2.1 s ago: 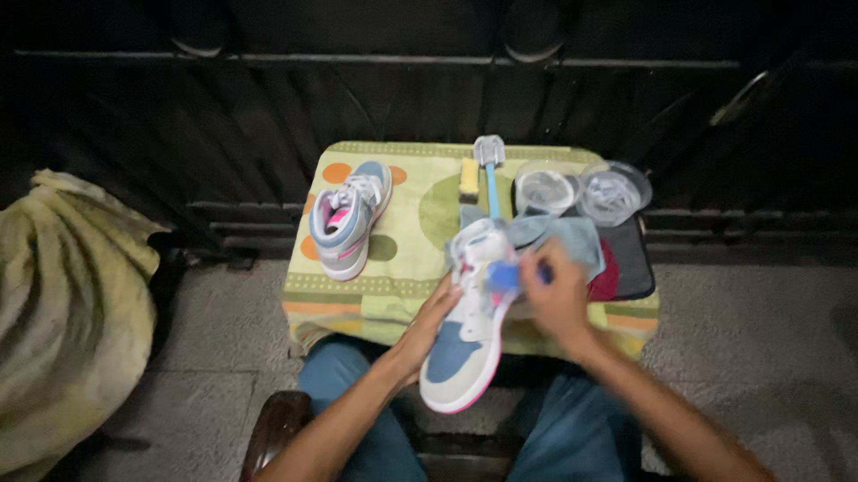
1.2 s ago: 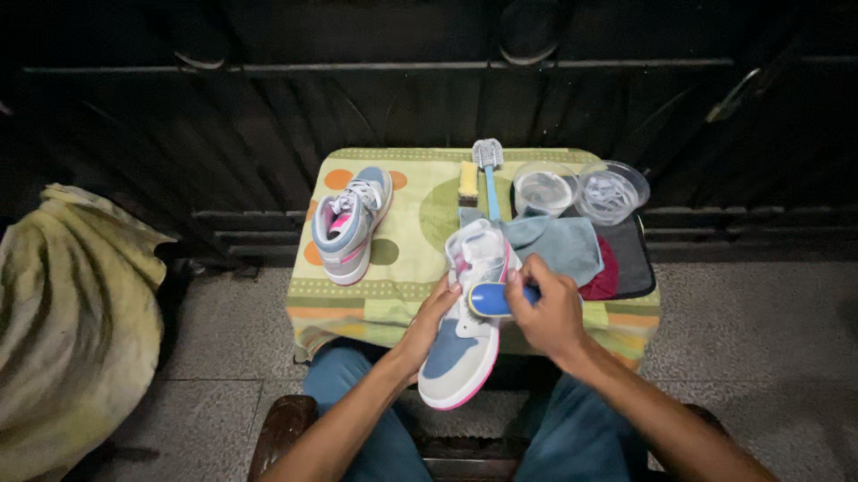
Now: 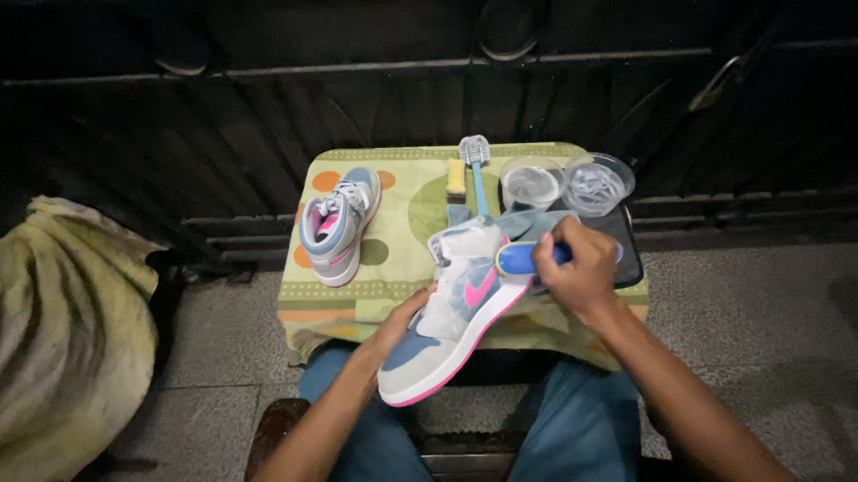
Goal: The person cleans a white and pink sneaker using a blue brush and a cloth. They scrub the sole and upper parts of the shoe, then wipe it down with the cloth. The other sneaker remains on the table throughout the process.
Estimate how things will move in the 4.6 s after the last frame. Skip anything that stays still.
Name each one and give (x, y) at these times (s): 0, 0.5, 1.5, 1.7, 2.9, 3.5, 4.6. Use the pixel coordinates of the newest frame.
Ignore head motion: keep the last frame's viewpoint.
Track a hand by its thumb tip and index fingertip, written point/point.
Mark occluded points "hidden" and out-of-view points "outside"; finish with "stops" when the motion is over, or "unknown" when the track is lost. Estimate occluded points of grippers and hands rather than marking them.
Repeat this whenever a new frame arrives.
blue and yellow scrub brush: (556, 256) (517, 297) (553, 258) (525, 288) (537, 265) (537, 277) (506, 317)
left hand: (436, 289)/(450, 288) (433, 295)/(445, 294) (442, 289)/(462, 289) (436, 302)/(451, 302) (450, 294)/(462, 306) (452, 289)/(471, 307) (455, 297)/(469, 306)
right hand: (545, 235)/(555, 249) (502, 277)/(513, 291) (545, 232)/(555, 245) (509, 266)/(518, 280) (526, 240)/(526, 253) (525, 255)/(527, 267) (483, 300)/(495, 308)

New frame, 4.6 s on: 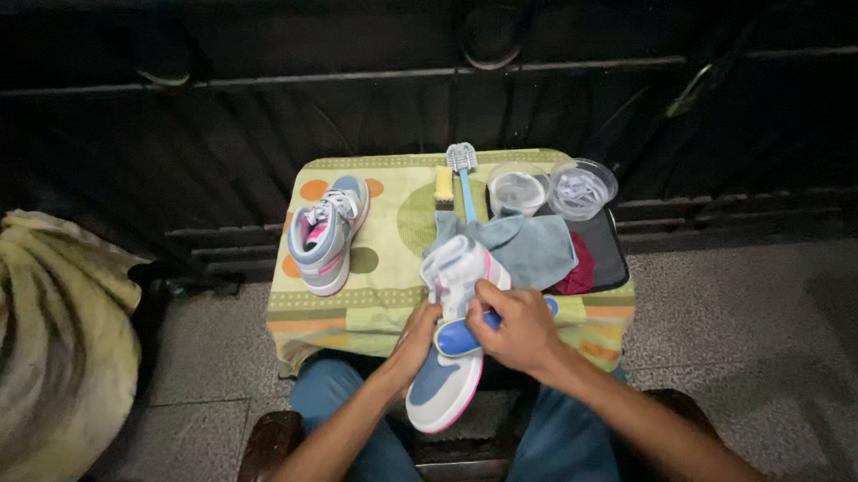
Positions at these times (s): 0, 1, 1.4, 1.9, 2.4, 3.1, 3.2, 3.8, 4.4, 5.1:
white, blue and pink sneaker without laces: (453, 335) (432, 306) (436, 312) (454, 330) (441, 326) (441, 326) (441, 328) (440, 320) (442, 328) (437, 328)
blue and yellow scrub brush: (496, 323) (551, 194) (561, 196) (519, 246) (476, 308) (491, 305) (490, 313) (500, 300) (527, 276) (496, 316)
left hand: (445, 304)/(460, 313) (406, 289)/(428, 295) (414, 289)/(432, 296) (453, 294)/(469, 298) (438, 287)/(455, 280) (448, 284)/(450, 273) (439, 281)/(446, 270) (438, 277)/(438, 256) (444, 302)/(457, 288) (419, 289)/(449, 292)
right hand: (473, 306)/(486, 314) (523, 195)/(534, 178) (541, 198)/(550, 173) (506, 221)/(516, 231) (457, 291)/(471, 296) (476, 286)/(487, 292) (472, 293)/(482, 299) (488, 278)/(499, 289) (520, 253)/(528, 262) (469, 294)/(486, 299)

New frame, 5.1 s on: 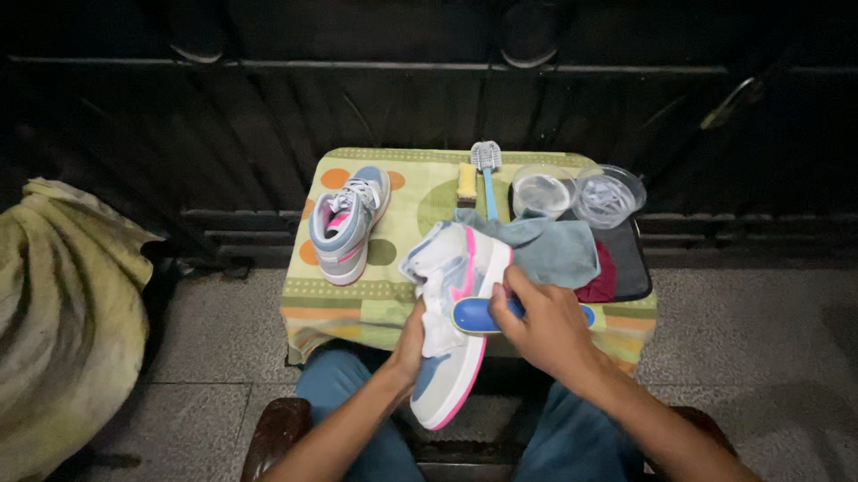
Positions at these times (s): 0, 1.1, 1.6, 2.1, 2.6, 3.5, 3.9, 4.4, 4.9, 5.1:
white, blue and pink sneaker without laces: (453, 324) (454, 323) (461, 329) (469, 332) (461, 337) (464, 347) (466, 344) (463, 347) (469, 349) (470, 349)
blue and yellow scrub brush: (519, 315) (517, 317) (533, 287) (545, 286) (529, 310) (571, 269) (571, 272) (541, 305) (531, 306) (537, 298)
left hand: (438, 283)/(468, 288) (448, 283)/(470, 285) (460, 288)/(482, 295) (471, 301)/(481, 294) (463, 304)/(483, 309) (453, 319)/(471, 312) (468, 310)/(478, 304) (477, 305)/(479, 288) (476, 307)/(478, 281) (483, 305)/(474, 275)
right hand: (493, 291)/(509, 297) (498, 293)/(505, 302) (529, 260)/(534, 271) (544, 260)/(547, 273) (515, 288)/(528, 307) (567, 246)/(574, 267) (568, 247)/(571, 264) (529, 272)/(539, 290) (515, 279)/(522, 286) (522, 272)/(535, 283)

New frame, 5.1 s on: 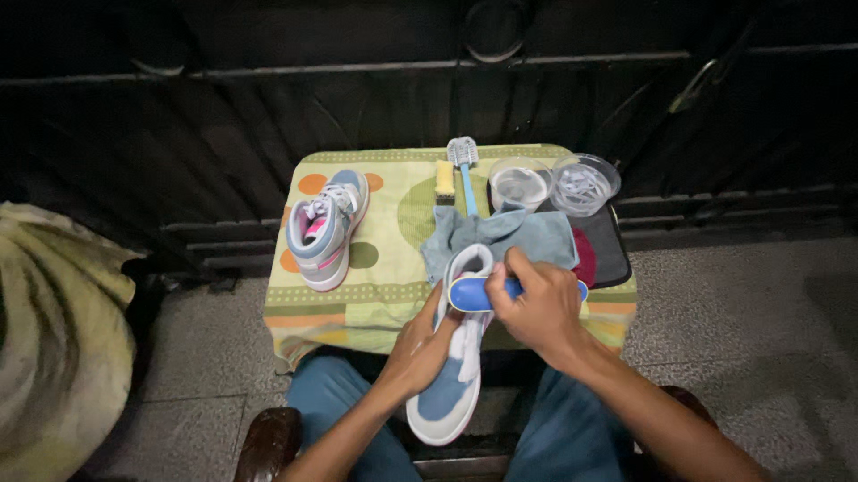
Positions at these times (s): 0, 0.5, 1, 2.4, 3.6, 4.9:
white, blue and pink sneaker without laces: (453, 348) (455, 351) (451, 350) (447, 337) (450, 353) (441, 330)
blue and yellow scrub brush: (515, 293) (526, 274) (522, 292) (575, 211) (517, 256) (504, 302)
left hand: (462, 303)/(454, 274) (461, 316)/(458, 281) (461, 322)/(455, 277) (455, 313)/(442, 262) (460, 313)/(453, 275) (448, 318)/(427, 257)
right hand: (499, 268)/(512, 278) (519, 248)/(526, 263) (507, 270)/(515, 280) (557, 203)/(577, 202) (511, 237)/(512, 236) (492, 281)/(506, 287)

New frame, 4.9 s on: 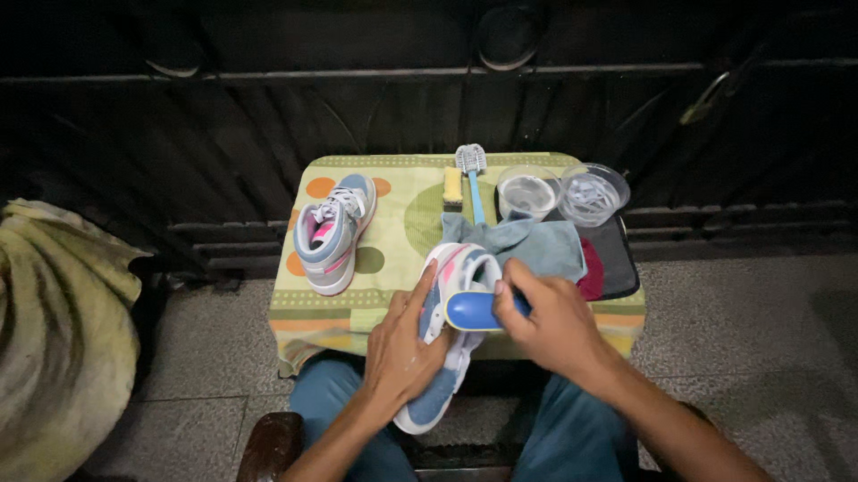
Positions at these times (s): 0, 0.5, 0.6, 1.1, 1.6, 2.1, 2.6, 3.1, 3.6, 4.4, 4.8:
blue and yellow scrub brush: (509, 312) (524, 277) (526, 278) (519, 288) (505, 307) (534, 261) (537, 255) (550, 249) (529, 276) (498, 297) (521, 272)
left hand: (453, 327)/(432, 264) (454, 329)/(435, 263) (451, 327)/(431, 262) (445, 327)/(430, 261) (445, 324)/(429, 263) (450, 327)/(437, 265) (452, 324)/(437, 262) (449, 325)/(439, 262) (448, 324)/(441, 264) (451, 311)/(447, 275) (450, 312)/(455, 289)
right hand: (498, 290)/(511, 297) (519, 260)/(525, 268) (522, 257)/(528, 267) (509, 267)/(517, 278) (496, 287)/(503, 296) (531, 241)/(538, 251) (537, 236)/(546, 248) (554, 218)/(549, 237) (522, 249)/(525, 264) (496, 273)/(495, 291) (513, 255)/(522, 266)

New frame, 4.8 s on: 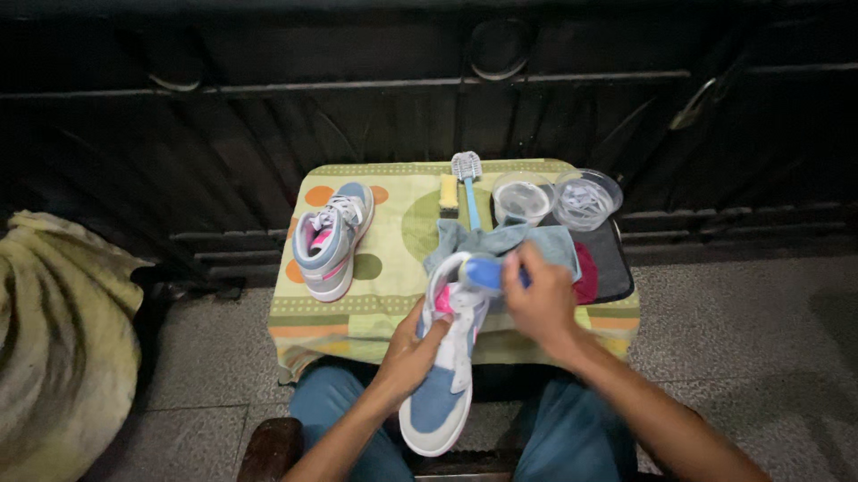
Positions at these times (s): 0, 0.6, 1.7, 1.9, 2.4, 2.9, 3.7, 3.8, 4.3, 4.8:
white, blue and pink sneaker without laces: (444, 355) (444, 359) (386, 301) (385, 300) (408, 312) (431, 339) (450, 383) (453, 385) (448, 373) (451, 359)
blue and yellow scrub brush: (516, 277) (531, 275) (449, 257) (442, 258) (420, 263) (391, 269) stops
blue-gray cloth: (507, 245) (507, 245) (507, 245) (507, 245) (491, 261) (395, 276) (417, 345) (431, 343) (445, 362) (447, 364)
left hand: (448, 317)/(453, 294) (455, 322)/(455, 289) (364, 257)/(365, 257) (360, 255)/(367, 255) (400, 287)/(391, 262) (437, 321)/(400, 258) (466, 355)/(468, 323) (470, 359)/(469, 324) (472, 361)/(466, 321) (471, 359)/(464, 312)
right hand: (509, 260)/(519, 272) (525, 248)/(534, 270) (437, 265)/(440, 229) (403, 282)/(399, 259) (515, 262)/(523, 250) (462, 299)/(468, 224) (503, 338)/(466, 312) (512, 337)/(473, 311) (505, 388)/(455, 353) (485, 421)/(411, 390)

